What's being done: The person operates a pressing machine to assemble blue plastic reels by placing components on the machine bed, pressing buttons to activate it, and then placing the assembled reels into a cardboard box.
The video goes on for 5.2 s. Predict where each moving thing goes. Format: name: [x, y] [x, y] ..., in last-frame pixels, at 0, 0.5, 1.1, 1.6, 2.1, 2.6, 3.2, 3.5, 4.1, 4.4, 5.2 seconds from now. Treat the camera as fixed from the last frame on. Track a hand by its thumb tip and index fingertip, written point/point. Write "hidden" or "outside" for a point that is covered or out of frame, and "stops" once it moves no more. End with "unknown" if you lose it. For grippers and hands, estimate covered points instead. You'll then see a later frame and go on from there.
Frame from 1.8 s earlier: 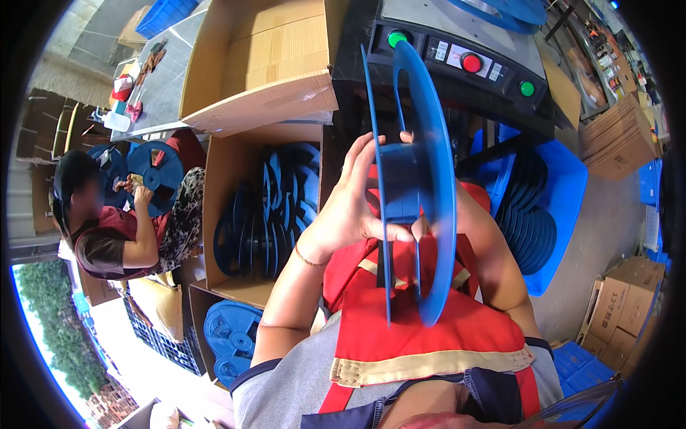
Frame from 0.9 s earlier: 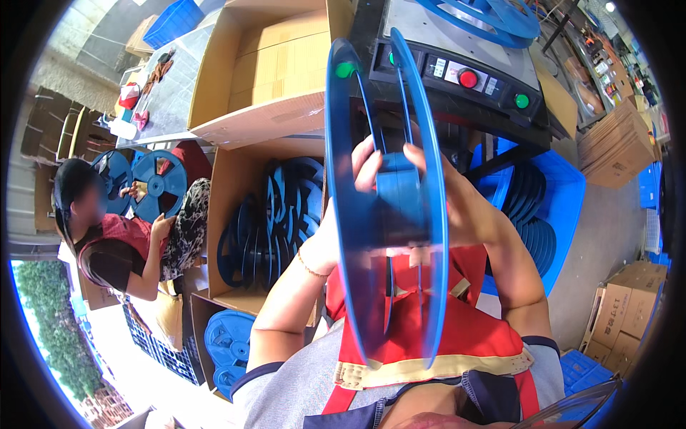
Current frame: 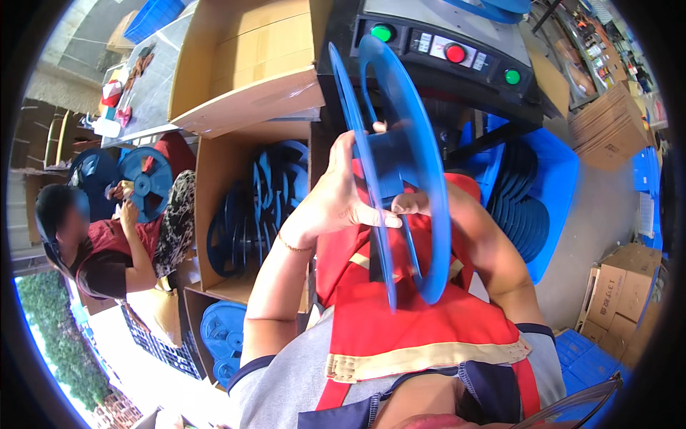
blue plastic reel: [391, 166] [418, 173] [442, 182] [576, 212] [582, 118] outside stops
blue plastic reel: [488, 8] [488, 8] outside outside outside [337, 209] [310, 194] [322, 182] [412, 124] [406, 121] [359, 135]
left hand: [402, 234]/[368, 132] [419, 219]/[376, 139] [390, 179]/[404, 175] outside outside [300, 233]/[301, 224] [296, 249]/[292, 198] [286, 234]/[293, 173] [380, 90]/[382, 76] [376, 94]/[372, 77] [346, 148]/[342, 157]
right hand: [392, 220]/[386, 140] [417, 203]/[406, 156] [446, 210]/[469, 154] [576, 226]/[570, 216] [579, 134]/[599, 99] outside outside [540, 10]/outside [523, 107]/[533, 77] [493, 111]/[509, 85] [542, 177]/[537, 164]

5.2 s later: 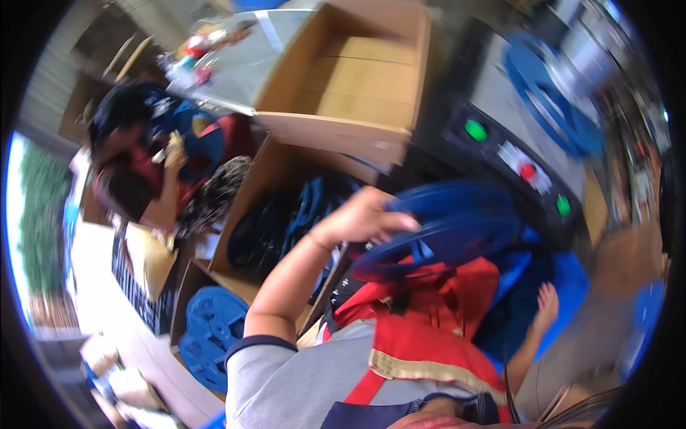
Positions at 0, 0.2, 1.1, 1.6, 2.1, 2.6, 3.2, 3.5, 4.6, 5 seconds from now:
blue plastic reel: [439, 231] [450, 237] [560, 351] [545, 307] hidden hidden hidden hidden hidden hidden
blue plastic reel half: hidden hidden hidden hidden hidden hidden hidden [255, 208] [409, 236] [473, 248]
blue plastic reel half: hidden hidden hidden hidden hidden hidden hidden [249, 206] [367, 248] [333, 221]
left hand: [414, 224]/[405, 227] [393, 202]/[398, 206] [396, 246]/[395, 243] [312, 258]/[311, 258] [315, 257]/[313, 258] [289, 223]/[270, 207] [271, 234]/[266, 236] [248, 216]/[249, 225] [309, 231]/[331, 242] [283, 239]/[306, 245]
right hand: [550, 297]/[550, 284] [537, 283]/[512, 266] [554, 384]/[538, 384] [555, 321]/[542, 325] [527, 320]/[521, 319] [507, 326]/[503, 330] [516, 338]/[513, 343] [529, 333]/[525, 335] [524, 318]/[529, 294] [543, 327]/[523, 320]

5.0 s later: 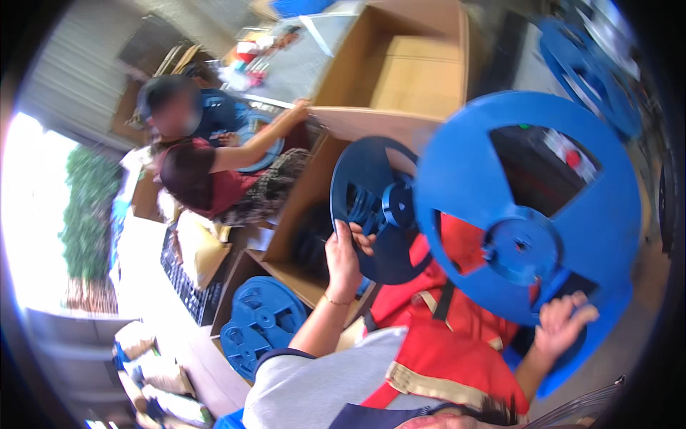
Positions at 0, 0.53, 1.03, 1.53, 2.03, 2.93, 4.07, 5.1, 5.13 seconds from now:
blue plastic reel half: [523, 231] [553, 192] [527, 227] [490, 216] [414, 214] [387, 212] [510, 235] [519, 223] [519, 223]
blue plastic reel half: [388, 206] [348, 206] [362, 189] [468, 216] [452, 226] [376, 227] [475, 218] [486, 211] [486, 210]
left hand: [340, 222]/[362, 231] [306, 235]/[330, 234] [388, 272]/[389, 251] [475, 322]/[478, 299] [440, 276]/[432, 233] [422, 248]/[431, 213] [477, 268]/[466, 184] [491, 246]/[488, 183] [490, 247]/[489, 183]
right hand: [591, 315]/[572, 306] [603, 330]/[588, 338] [582, 304]/[559, 291] [530, 294]/[515, 292] [438, 301]/[445, 291] [422, 276]/[412, 251] [493, 263]/[484, 197] [495, 248]/[494, 190] [495, 248]/[495, 190]

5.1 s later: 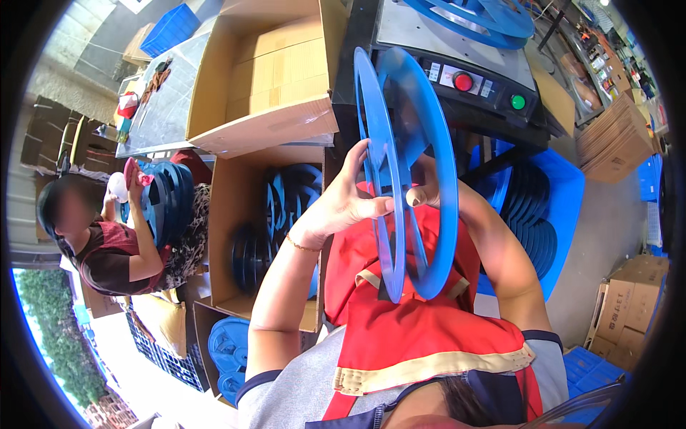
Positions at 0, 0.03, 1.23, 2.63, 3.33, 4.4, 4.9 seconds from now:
blue plastic reel: [472, 18] [472, 18] [472, 18] [472, 18] [472, 18] [514, 8] outside
blue plastic reel half: [422, 172] [422, 171] [413, 181] [430, 177] [459, 198] [595, 187] [592, 162]
blue plastic reel half: [381, 174] [380, 173] [377, 181] [391, 184] [426, 197] [583, 184] [582, 164]
left hand: [397, 208]/[375, 144] [397, 209]/[375, 144] [395, 212]/[376, 148] [412, 224]/[373, 152] [332, 219]/[314, 201] [437, 23]/[463, 11] [426, 5]/outside
right hand: [404, 207]/[385, 149] [404, 207]/[386, 148] [402, 211]/[398, 152] [418, 219]/[395, 161] [451, 218]/[476, 165] [576, 195]/[613, 180] [592, 164]/[615, 149]

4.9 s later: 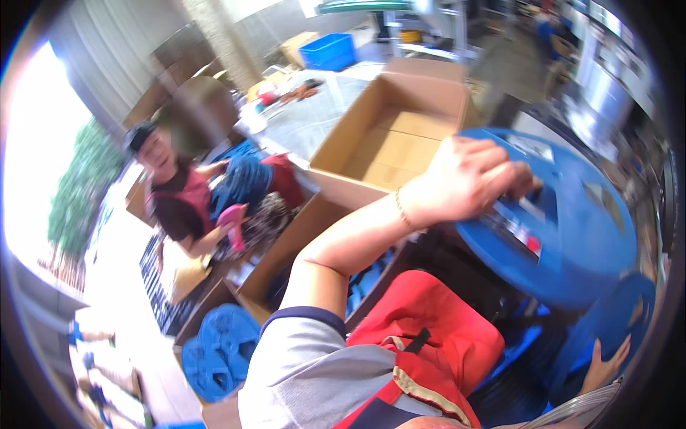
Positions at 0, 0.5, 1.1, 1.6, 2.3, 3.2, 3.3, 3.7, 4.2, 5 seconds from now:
blue plastic reel: [541, 214] [406, 309] [460, 303] [469, 285] [478, 300] [559, 389] [559, 383] hidden hidden hidden
blue plastic reel half: [606, 343] [603, 261] [573, 169] [566, 161] stops
blue plastic reel half: [597, 343] [593, 268] [564, 180] [558, 172] stops
left hand: [516, 185]/[528, 180] [412, 295]/[423, 282] [439, 291]/[454, 277] [463, 267]/[476, 251] [468, 287]/[477, 271] [357, 302]/[357, 292] [336, 306]/[333, 298] [330, 330]/[323, 325] [345, 320]/[341, 319] [301, 290]/[296, 287]

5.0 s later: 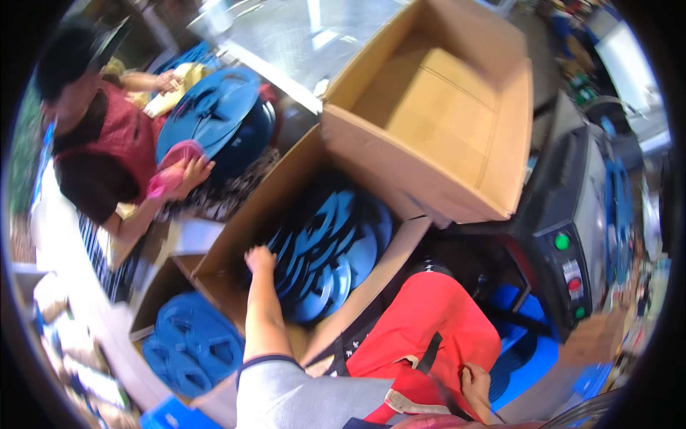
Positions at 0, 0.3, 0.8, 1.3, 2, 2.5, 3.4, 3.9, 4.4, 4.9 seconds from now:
pair of blue reel halves: hidden [284, 241] [367, 280] [471, 329] [426, 338] [381, 308] [446, 370] [395, 330] [411, 330] [407, 326]
left hand: [272, 256]/[264, 251] [268, 249]/[269, 246] [245, 306]/[262, 300] [403, 320]/[402, 307] [344, 354]/[346, 341] [290, 339]/[303, 333] [330, 370]/[341, 356] [318, 352]/[325, 343] [343, 348]/[348, 338] [318, 351]/[332, 343]
right hand: [467, 370]/[467, 366] [465, 364]/[465, 358] [473, 331]/[476, 317] [527, 318]/[511, 301] [513, 325]/[495, 319] [530, 325]/[525, 292] [534, 389]/[544, 344] unknown

